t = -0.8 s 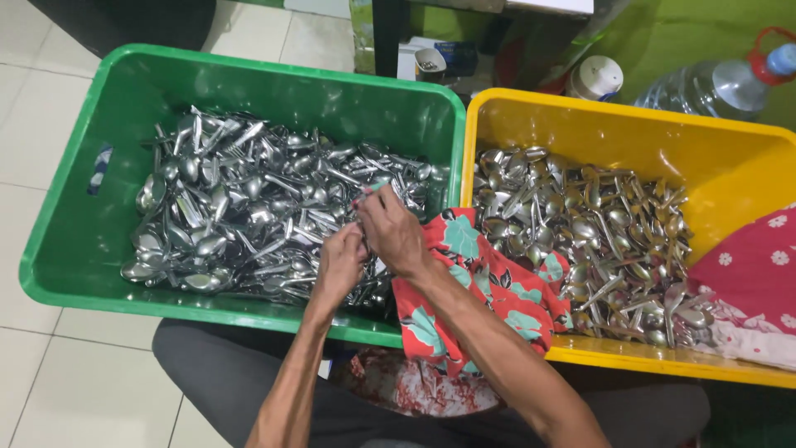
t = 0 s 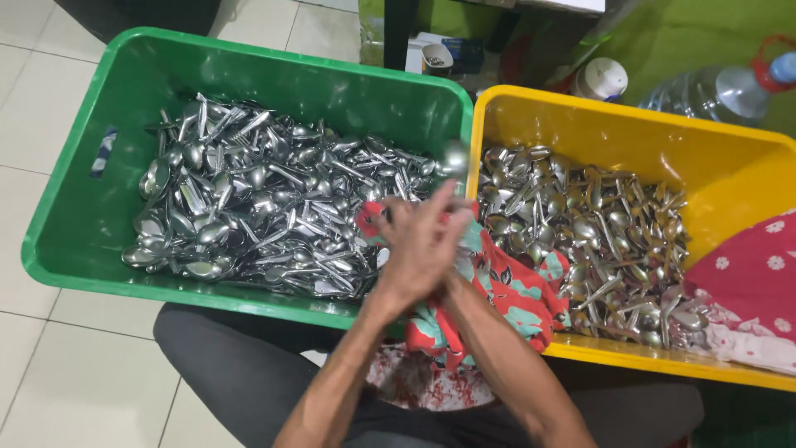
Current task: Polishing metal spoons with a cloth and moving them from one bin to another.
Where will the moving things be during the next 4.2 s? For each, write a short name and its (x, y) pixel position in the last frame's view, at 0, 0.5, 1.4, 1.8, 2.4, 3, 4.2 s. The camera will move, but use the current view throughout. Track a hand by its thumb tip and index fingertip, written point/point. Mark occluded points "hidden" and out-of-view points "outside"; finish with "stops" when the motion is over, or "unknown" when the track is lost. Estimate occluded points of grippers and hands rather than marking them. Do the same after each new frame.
red floral cloth: (488, 292) (459, 286) (464, 288) (463, 289) (467, 288) stops
left hand: (455, 219)/(450, 185) (367, 211)/(376, 217) (374, 212)/(381, 209) (412, 239)/(404, 246) (419, 278)/(405, 302) (318, 247)/(312, 253) (277, 211)/(276, 225)
right hand: (372, 232)/(375, 209) (412, 181)/(403, 184) (387, 213)/(384, 189) (409, 188)/(408, 185) (423, 181)/(417, 183) (413, 192)/(408, 193) (399, 201)/(399, 189)

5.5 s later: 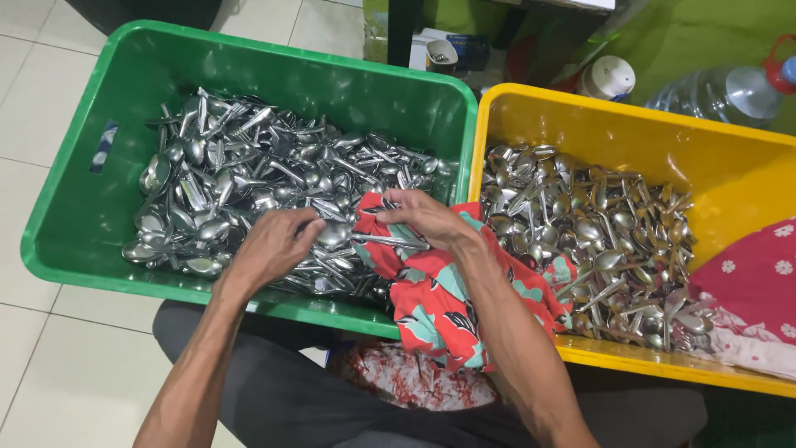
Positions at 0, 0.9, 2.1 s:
metal spoon: (358, 236) (325, 222) (348, 169)
left hand: (316, 223)/(311, 241) (292, 197)/(288, 214) (356, 192)/(378, 190)
right hand: (377, 209)/(378, 210) (364, 238)/(360, 242) (376, 208)/(371, 206)

